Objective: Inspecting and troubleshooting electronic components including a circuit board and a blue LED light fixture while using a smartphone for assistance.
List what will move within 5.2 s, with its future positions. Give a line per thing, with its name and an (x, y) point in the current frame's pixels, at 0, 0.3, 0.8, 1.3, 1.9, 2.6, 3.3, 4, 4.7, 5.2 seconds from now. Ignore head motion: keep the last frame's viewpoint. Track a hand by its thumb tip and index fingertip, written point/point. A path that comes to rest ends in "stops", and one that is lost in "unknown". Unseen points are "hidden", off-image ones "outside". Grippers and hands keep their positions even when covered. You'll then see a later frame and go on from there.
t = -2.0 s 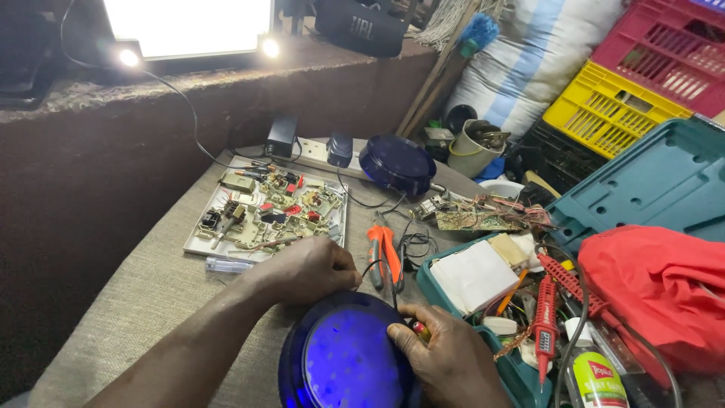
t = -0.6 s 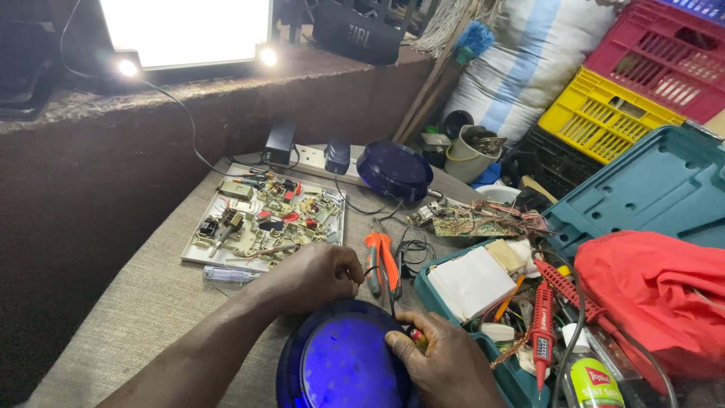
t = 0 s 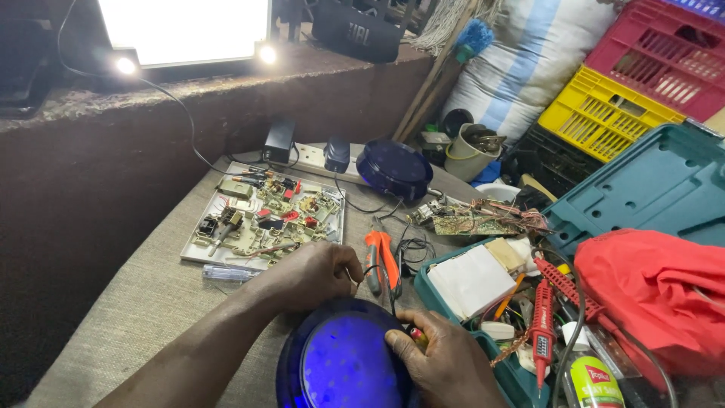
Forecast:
round blue LED light: (347, 363) (346, 363) (344, 365) (340, 366) (335, 368) (327, 375) stops
red and yellow screwdriver: (418, 335) (418, 336) (419, 336) (417, 339) (415, 339) (404, 339) stops
thin black power cable: (376, 267) (375, 266) (375, 265) (371, 267) (364, 269) (357, 284) (351, 278) stops
left hand: (344, 288)/(357, 287) (343, 285)/(358, 286) (349, 293)/(355, 279) (346, 294)/(356, 292) (333, 298)/(343, 293) (322, 296)/(320, 307) (311, 307)/(329, 301) (315, 311)/(302, 321) (317, 310)/(297, 319) (324, 295)/(295, 323)
right hand: (389, 334)/(396, 314) (390, 333)/(396, 315) (381, 330)/(392, 319) (388, 335)/(384, 327) (388, 332)/(385, 341) (379, 335)/(378, 345) (377, 333)/(374, 347) (376, 333)/(371, 340) (375, 331)/(380, 348) (380, 335)/(405, 363)

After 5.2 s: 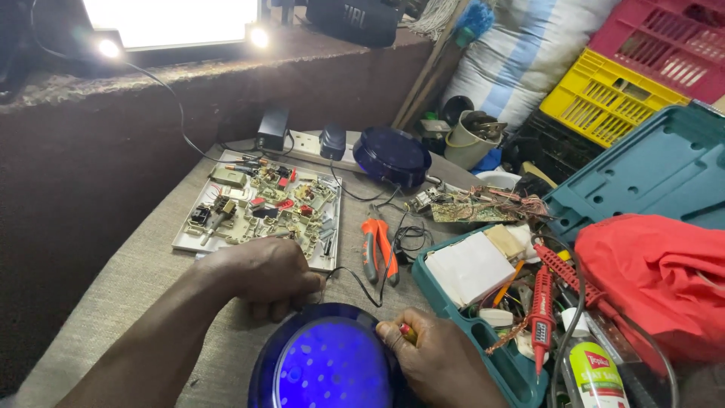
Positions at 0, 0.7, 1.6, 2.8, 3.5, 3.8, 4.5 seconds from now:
red and yellow screwdriver: (407, 332) (401, 333) (406, 323) (395, 329) stops
left hand: (322, 285)/(292, 314) (335, 286)/(297, 311) (349, 251)/(327, 273) (345, 234)/(324, 258) (345, 238)/(323, 263) stops
right hand: (379, 325)/(405, 353) (366, 324)/(370, 332) (378, 316)/(382, 321) (368, 325)/(372, 334) (370, 325)/(375, 333) (371, 325)/(379, 338) (371, 324)/(375, 332)

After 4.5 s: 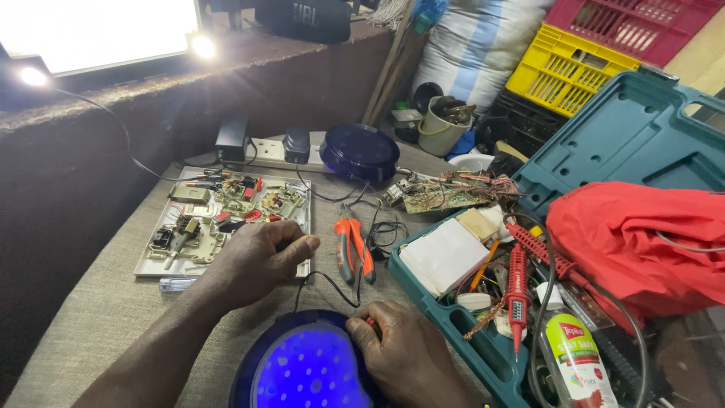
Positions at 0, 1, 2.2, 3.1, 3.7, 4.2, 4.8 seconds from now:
round blue LED light: (306, 371) (305, 371) (312, 368) (369, 288) (379, 235) (383, 239) (404, 274)
red and yellow screwdriver: (372, 324) (371, 323) (384, 315) (457, 279) (454, 284) (505, 281) (469, 306)
thin black power cable: (321, 273) (321, 273) (336, 253) (428, 140) stops
left hand: (316, 241)/(289, 268) (315, 241)/(292, 266) (323, 260)/(321, 266) (339, 269)/(355, 243) (319, 177)/(348, 191) (336, 206)/(351, 214) (382, 234)/(382, 258)
right hand: (350, 321)/(356, 328) (348, 321)/(356, 330) (345, 313)/(354, 312) (422, 257)/(420, 259) (432, 253)/(422, 259) (474, 246)/(478, 235) (432, 285)/(436, 252)

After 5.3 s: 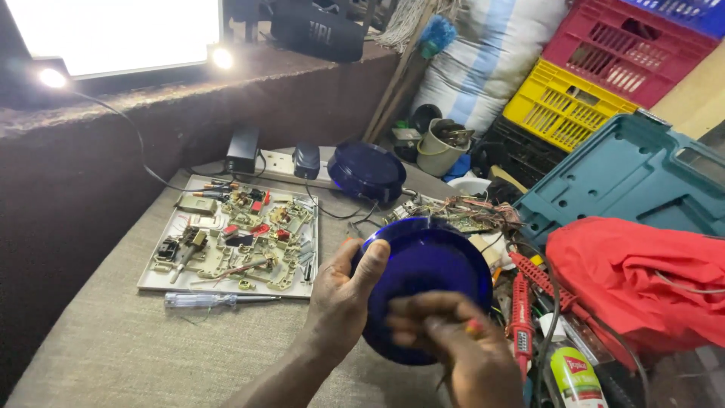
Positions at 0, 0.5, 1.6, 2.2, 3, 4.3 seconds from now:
round blue LED light: (424, 283) (404, 269) (403, 283) (408, 281) (413, 271) (422, 273)
red and yellow screwdriver: (472, 330) (526, 335) hidden hidden (487, 316) (490, 309)
left hand: (382, 244)/(378, 273) (349, 223)/(369, 238) (359, 230)/(353, 266) (365, 231)/(369, 259) (375, 239)/(384, 230) (401, 274)/(394, 226)
right hand: (437, 320)/(427, 294) (486, 326)/(465, 307) (472, 334)/(430, 332) (478, 361)/(461, 366) (463, 282)/(456, 276) (470, 279)/(474, 264)

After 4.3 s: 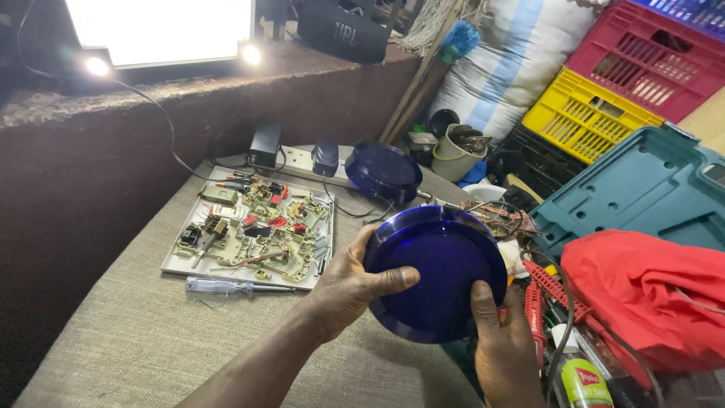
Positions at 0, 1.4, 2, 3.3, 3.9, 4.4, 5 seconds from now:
round blue LED light: (434, 274) (432, 278) (427, 279) (423, 286) (419, 286) stops
left hand: (414, 274)/(408, 227) (414, 275)/(408, 227) (399, 256)/(405, 235) (374, 237)/(415, 232) stops
right hand: (482, 284)/(486, 270) (477, 283)/(470, 281) (470, 285)/(466, 283) (473, 283)/(465, 282) (465, 285)/(460, 292) (462, 284)/(454, 291) (461, 284)/(455, 284)

